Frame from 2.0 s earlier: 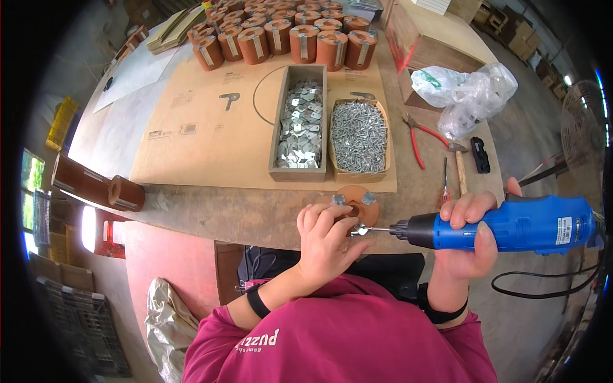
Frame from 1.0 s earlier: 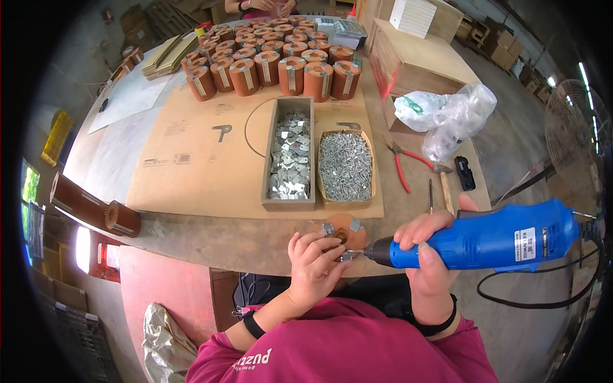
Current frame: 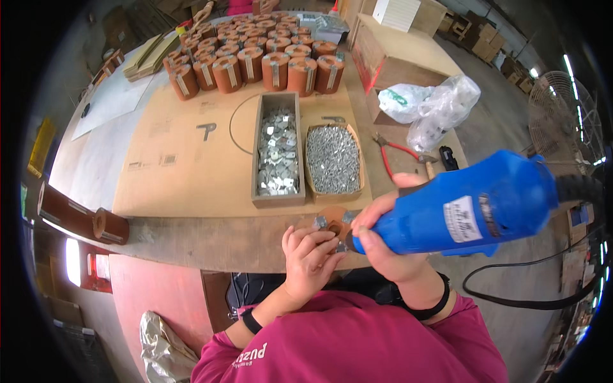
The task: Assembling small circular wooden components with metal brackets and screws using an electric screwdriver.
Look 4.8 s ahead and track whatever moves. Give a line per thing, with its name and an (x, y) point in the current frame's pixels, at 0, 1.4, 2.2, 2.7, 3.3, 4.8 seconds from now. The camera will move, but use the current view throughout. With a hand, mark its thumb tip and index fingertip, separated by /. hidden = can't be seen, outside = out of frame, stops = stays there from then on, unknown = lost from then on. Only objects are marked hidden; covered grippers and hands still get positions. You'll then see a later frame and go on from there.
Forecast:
blue electric screwdriver: (450, 213) (429, 177) (450, 188) (392, 180) (382, 178) (382, 178)
small red-handled screwdriver: (421, 192) (421, 192) (421, 192) (421, 192) (421, 192) (379, 239)
left hand: (340, 254)/(336, 242) (339, 255)/(336, 243) (337, 257)/(334, 240) (333, 255)/(316, 217) (331, 255)/(316, 216) (342, 259)/(338, 240)
right hand: (361, 228)/(397, 175) (345, 221)/(371, 172) (429, 192)/(434, 175) (380, 194)/(388, 180) (397, 203)/(406, 184) (400, 215)/(395, 226)

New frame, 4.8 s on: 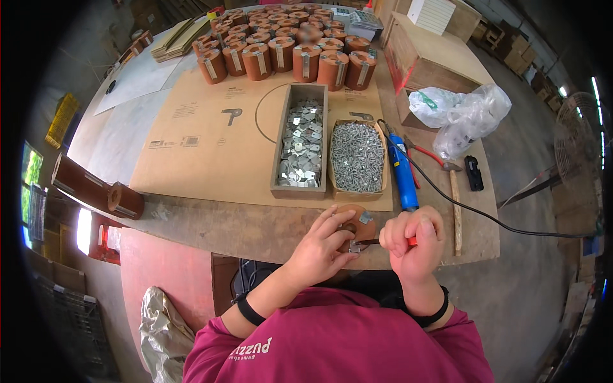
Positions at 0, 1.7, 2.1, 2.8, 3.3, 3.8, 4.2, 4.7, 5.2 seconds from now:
brown wooden cylinder with metal strips: (353, 226) (353, 226) (353, 226) (353, 226) (347, 226) (308, 216) (196, 99) (231, 80) (230, 71)
small red-handled screwdriver: (395, 241) (384, 238) (383, 239) (379, 257) (443, 242) (440, 226) (438, 215) stops
small metal bracket: (354, 247) hidden hidden hidden (350, 239) (309, 237) (192, 92) (232, 76) hidden
left hand: (354, 257)/(353, 237) (354, 256)/(355, 241) (354, 256)/(362, 236) (348, 256)/(360, 240) (354, 253)/(328, 209) (317, 247)/(287, 217) (210, 114)/(188, 113) (242, 90)/(223, 87) (223, 69)/(195, 63)
right hand: (419, 219)/(412, 229) (371, 249)/(375, 253) (367, 258)/(374, 257) (361, 273)/(369, 270) (435, 249)/(437, 243) (425, 222)/(428, 216) (360, 245)/(361, 242) (345, 240)/(349, 238) (348, 237)/(350, 234)

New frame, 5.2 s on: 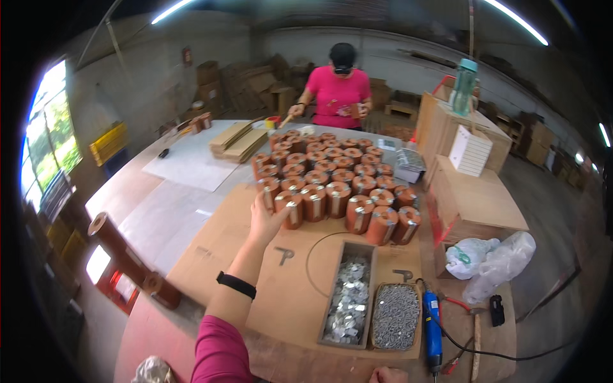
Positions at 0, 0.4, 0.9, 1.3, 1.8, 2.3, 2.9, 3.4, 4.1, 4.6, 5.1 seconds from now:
blue electric screwdriver: (433, 330) (433, 330) (433, 330) (433, 330) (433, 330) (432, 323) (439, 347) stops
brown wooden cylinder with metal strips: (162, 290) (162, 290) (164, 286) (181, 324) (365, 382) (383, 378) stops
left hand: (287, 210)/(260, 192) (144, 274)/(124, 256) (174, 297)/(159, 279) (192, 335)/(174, 319) outside outside/(374, 362) outside/(371, 357) (385, 323)/(386, 317) (390, 328)/(389, 321) (353, 291)/(355, 285) (339, 297)/(342, 293)
right hand: (374, 375)/(377, 373) (379, 369)/(380, 368) (382, 369)/(383, 369) (372, 370)/(373, 368) (406, 376)/(410, 369) (421, 337)/(440, 314) (429, 353)/(429, 340) (423, 352)/(425, 344) unknown

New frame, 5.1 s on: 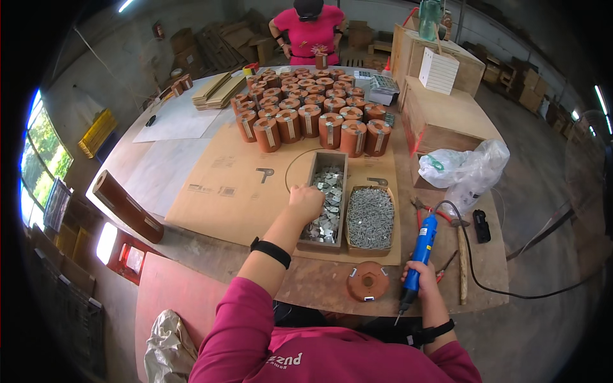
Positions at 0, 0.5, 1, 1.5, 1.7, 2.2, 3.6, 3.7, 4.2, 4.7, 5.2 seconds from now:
blue electric screwdriver: (420, 257) (420, 259) (418, 260) (419, 260) (418, 260) (419, 260) (418, 260) (419, 259) (445, 255) (508, 295) (491, 299)
small metal bracket: hidden (330, 206) (349, 250) (367, 295) stops
small silver screw: hidden hidden hidden hidden hidden hidden hidden hidden (376, 215) (389, 315) (374, 306)
left hand: (317, 209)/(320, 205) (333, 210)/(338, 206) (360, 293)/(372, 287) (367, 305)/(366, 292) (365, 303)/(366, 290) (365, 304)/(367, 289) (365, 234)/(361, 228) (368, 230)/(363, 226) (376, 227)/(373, 219) (376, 311)/(374, 305) (374, 310)/(370, 303)
right hand: (411, 262)/(412, 255) (411, 263)/(413, 257) (409, 263)/(412, 255) (409, 263)/(412, 256) (409, 261)/(411, 255) (408, 263)/(411, 256) (408, 263)/(411, 255) (408, 262)/(411, 255) (429, 263)/(436, 243) (515, 306)/(533, 245) (474, 308)/(503, 253)

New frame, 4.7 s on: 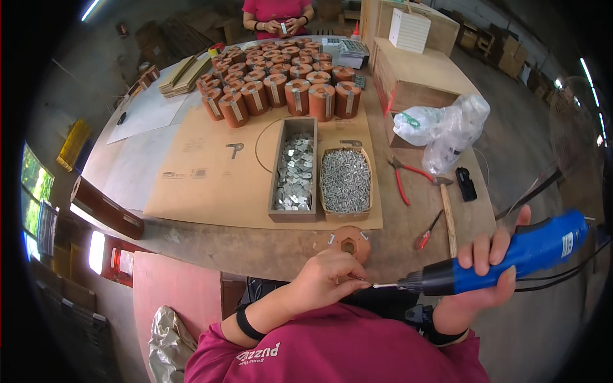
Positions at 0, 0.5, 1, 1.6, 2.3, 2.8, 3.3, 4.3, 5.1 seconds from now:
blue electric screwdriver: (503, 259) (485, 263) (486, 248) (476, 245) (476, 241) (476, 238) (490, 242) (496, 250) (496, 251)
small silver screw: (374, 285) (358, 276) (363, 277) (366, 271) (370, 272) (385, 255) (402, 248) (398, 256) (401, 258)
left hand: (360, 282)/(357, 276) (358, 280)/(353, 274) (362, 282)/(363, 274) (359, 273)/(358, 274) (363, 272)/(362, 274) (301, 168)/(306, 159) (289, 188)/(288, 186) (304, 186)/(299, 187) (305, 184)/(301, 181)
right hand: (512, 271)/(525, 202) (466, 275)/(493, 210) (459, 260)/(484, 203) (479, 253)/(482, 196) (479, 239)/(477, 200) (495, 230)/(487, 202) (511, 239)/(506, 210) (517, 248)/(513, 213) (521, 248)/(513, 213)

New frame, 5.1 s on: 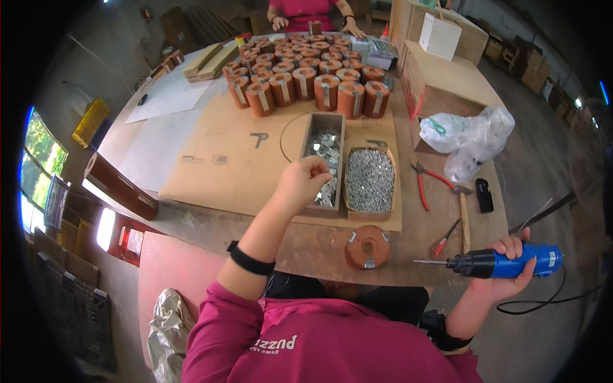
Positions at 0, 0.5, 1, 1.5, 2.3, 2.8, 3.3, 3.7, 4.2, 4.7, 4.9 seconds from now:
blue electric screwdriver: (510, 261) (501, 268) (501, 266) (501, 264) (487, 252) (479, 251) (460, 238) (447, 217) (448, 205) (443, 205) (448, 208)
small metal bracket: (331, 172) (372, 255) (358, 239) (357, 238) (354, 238) stops
small silver screw: (418, 260) (400, 273) (397, 269) (395, 268) (373, 260) hidden hidden hidden hidden hidden hidden
left hand: (329, 178)/(325, 174) (370, 257)/(370, 252) (357, 242)/(361, 237) (355, 248)/(362, 235) (368, 273)/(369, 254) stops
right hand: (533, 260)/(529, 225) (521, 267)/(519, 232) (518, 263)/(517, 229) (518, 261)/(517, 229) (445, 253)/(476, 212) (415, 252)/(454, 209) (384, 246)/(416, 210) (377, 242)/(407, 205) (378, 240)/(400, 207) (379, 237)/(403, 200) (380, 239)/(406, 199)

